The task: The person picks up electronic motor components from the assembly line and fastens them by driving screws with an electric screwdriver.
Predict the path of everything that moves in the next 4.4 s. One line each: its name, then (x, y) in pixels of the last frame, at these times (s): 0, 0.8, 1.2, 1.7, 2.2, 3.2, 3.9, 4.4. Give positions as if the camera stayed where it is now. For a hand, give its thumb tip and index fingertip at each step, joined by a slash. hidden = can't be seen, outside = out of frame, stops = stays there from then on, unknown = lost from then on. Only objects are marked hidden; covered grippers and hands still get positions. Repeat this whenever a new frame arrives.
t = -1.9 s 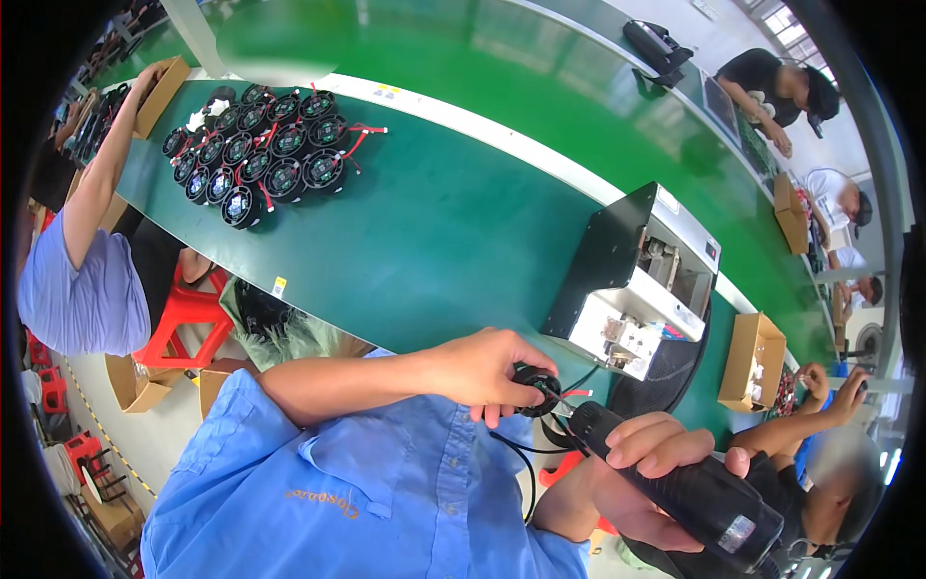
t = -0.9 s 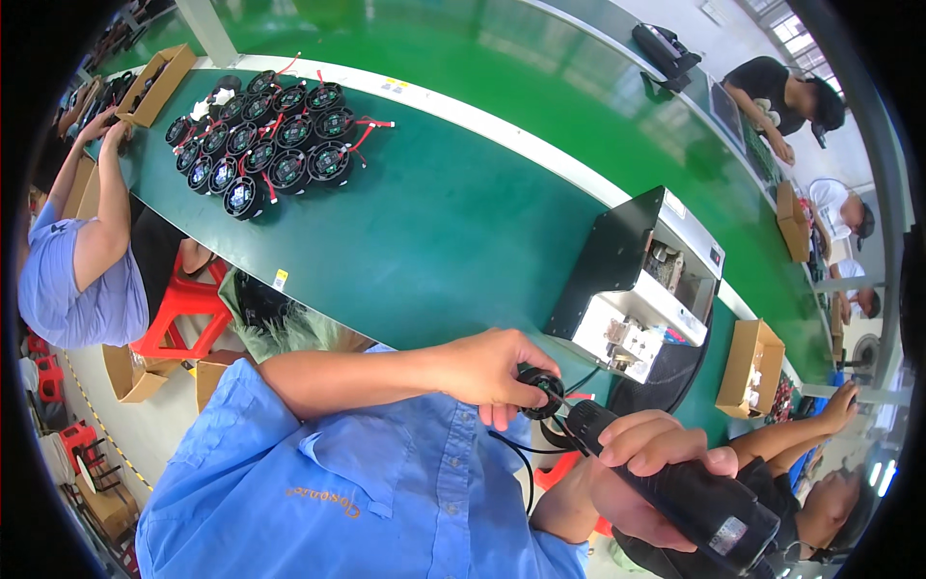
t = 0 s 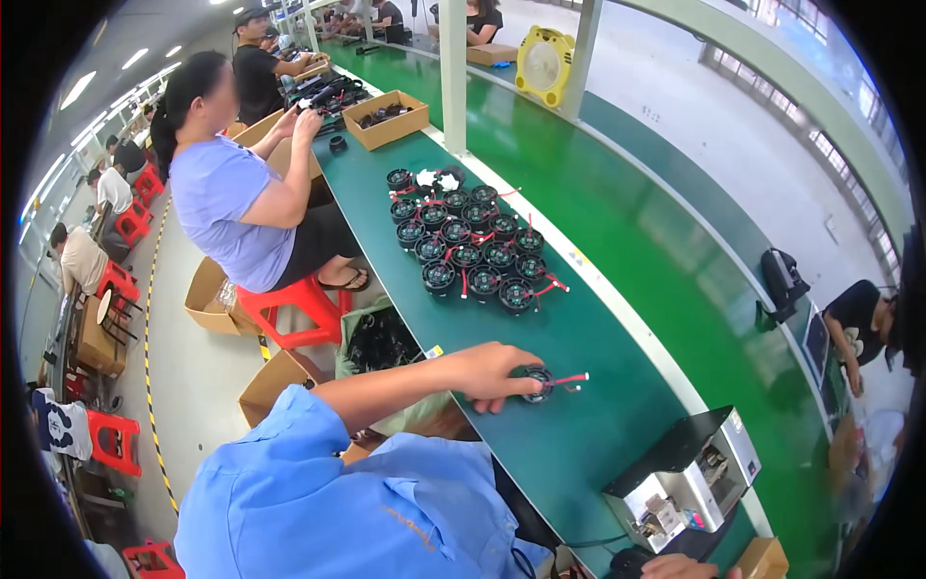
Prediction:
black electric screwdriver: (632, 566) (732, 568) (724, 555) stops
round black motor component with red wire: (534, 384) hidden hidden (579, 254) stops
left hand: (538, 393)/(540, 376) (550, 254)/(557, 237) (619, 328)/(652, 300) (691, 336)/(710, 317) (610, 91)/(638, 40) (749, 359)/(782, 344) (728, 318)/(724, 325) (631, 304)/(729, 416)
right hand: outside outside/(702, 526) (644, 519)/(698, 523) (561, 527)/(616, 543) (513, 488)/(522, 478) (518, 485)/(526, 477) (514, 477)/(521, 473) (508, 486)/(513, 479)

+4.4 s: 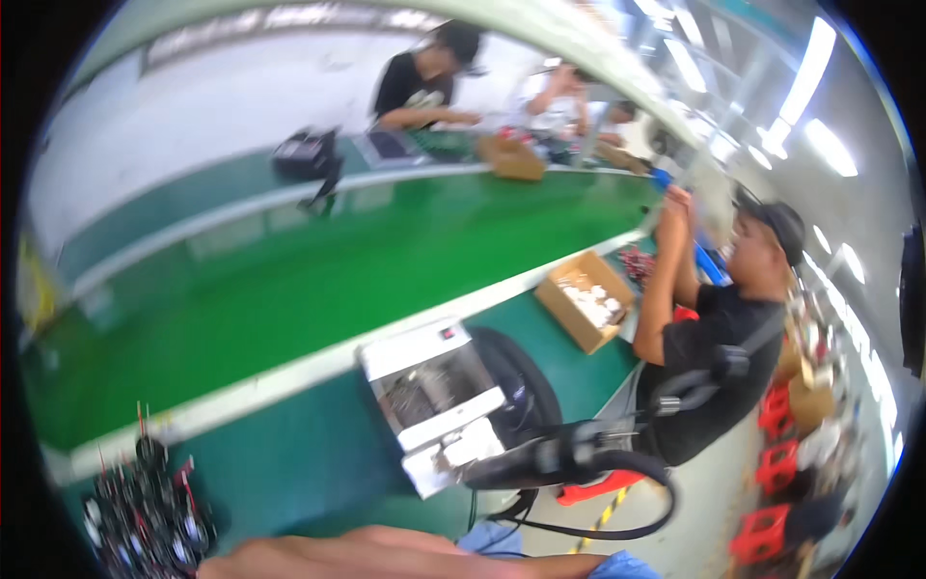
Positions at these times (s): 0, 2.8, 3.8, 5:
right hand: (398, 574)/(391, 569) outside outside outside/(382, 578)

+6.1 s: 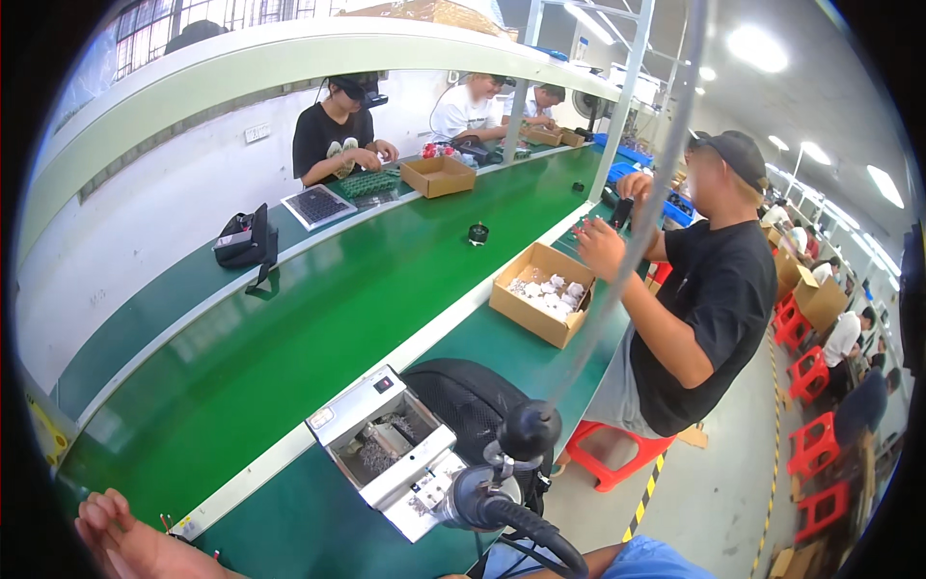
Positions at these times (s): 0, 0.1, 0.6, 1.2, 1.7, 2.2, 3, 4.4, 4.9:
black electric screwdriver: (480, 496) (480, 496) (480, 496) (480, 496) (480, 496) (480, 496) (480, 496) (616, 332) (594, 270)
right hand: outside outside outside outside outside outside outside (572, 358)/(617, 299) (574, 281)/(601, 244)

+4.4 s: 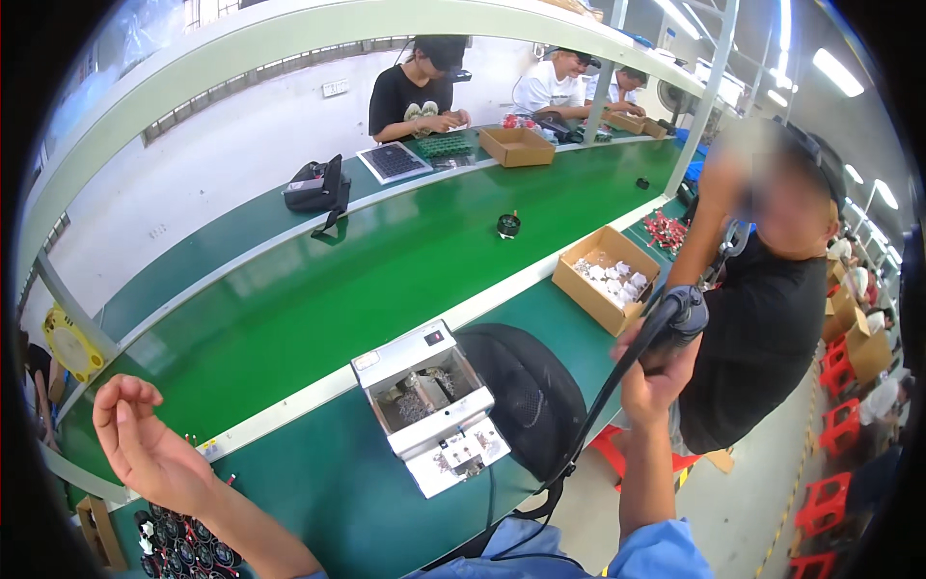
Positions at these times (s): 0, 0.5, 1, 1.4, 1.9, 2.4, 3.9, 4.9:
black electric screwdriver: (668, 327) (656, 258) (658, 263) (659, 280) (637, 267) (666, 415) (522, 418) (543, 460)
round black motor component with red wire: (508, 224) (508, 224) (508, 224) (491, 194) (270, 338) (394, 526) (408, 572) (407, 525)
left hand: (118, 412)/(113, 380) (369, 261)/(371, 264) (488, 216)/(479, 234) (495, 232)/(492, 240) (275, 323)/(290, 325) (387, 517)/(381, 503) (397, 527)/(401, 511) (419, 514)/(427, 501)
right hand: (620, 346)/(676, 294) (636, 267)/(667, 235) (651, 274)/(686, 242) (656, 289)/(684, 252) (631, 274)/(651, 237) (634, 457)/(640, 370) (520, 474)/(606, 408) (647, 471)/(533, 385)

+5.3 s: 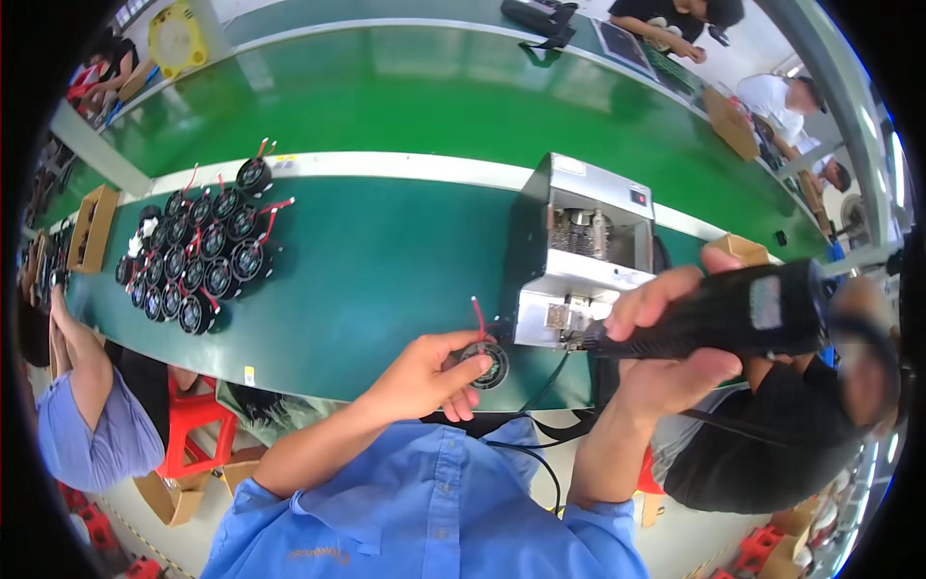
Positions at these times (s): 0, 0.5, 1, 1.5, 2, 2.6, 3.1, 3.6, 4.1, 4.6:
black electric screwdriver: (709, 316) (682, 434) (663, 427) (646, 421) (676, 373) (656, 303) (670, 314) (709, 339) (735, 348) (691, 445)
round black motor component with red wire: (483, 363) (506, 379) (506, 381) (500, 379) (460, 379) (455, 351) (445, 376) (471, 361) (493, 384) (499, 390)
left hand: (491, 363)/(498, 348) (509, 376)/(515, 364) (510, 378)/(517, 367) (506, 375)/(515, 366) (457, 380)/(465, 365) (443, 348)/(446, 332) (445, 348)/(445, 339) (461, 364)/(467, 339) (497, 387)/(501, 368) (507, 392)/(515, 368)
right hand: (751, 382)/(710, 244) (724, 481)/(731, 356) (705, 465)/(702, 358) (678, 482)/(655, 354) (637, 419)/(610, 303) (610, 343)/(619, 233) (646, 363)/(606, 231) (675, 378)/(643, 281) (762, 411)/(733, 260) (732, 506)/(744, 360)

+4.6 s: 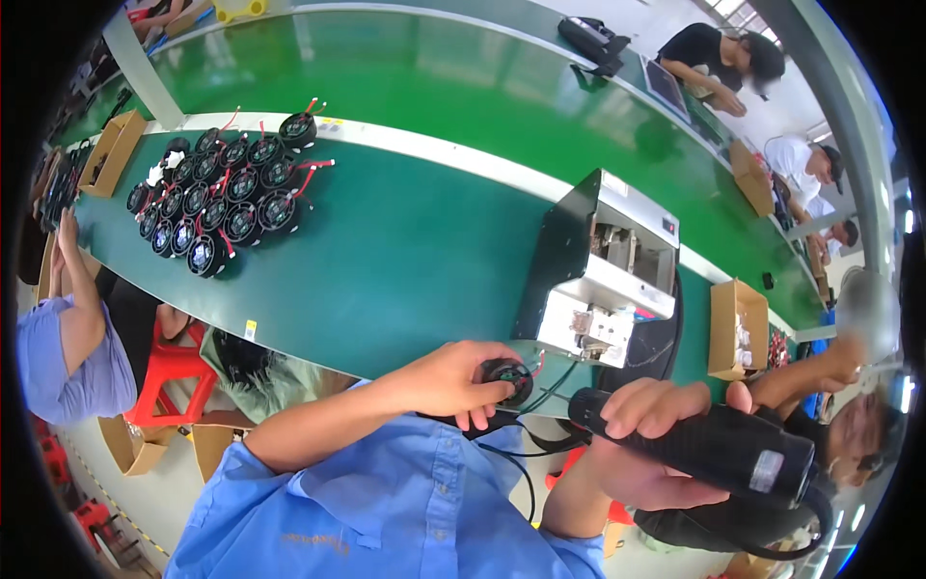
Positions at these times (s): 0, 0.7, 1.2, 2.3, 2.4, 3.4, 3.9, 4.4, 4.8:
black electric screwdriver: (694, 441) (656, 423) (644, 411) (689, 355) (692, 348) (705, 352) stops
round black motor component with red wire: (506, 381) (505, 383) (505, 377) hidden hidden (330, 149) stops
left hand: (509, 387)/(518, 367) (510, 388)/(518, 372) (508, 382)/(519, 373) (370, 181)/(370, 151) (353, 173)/(352, 144) (455, 317)/(464, 273) (463, 348)/(479, 312) (453, 352)/(470, 312) (450, 360)/(468, 338)
right hand: (728, 506)/(746, 369) (699, 487)/(701, 351) (671, 481)/(668, 353) (577, 371)/(624, 339) (568, 363)/(617, 325) (495, 380)/(588, 367) (401, 430)/(415, 395) (381, 443)/(378, 422) (446, 499)/(439, 469)

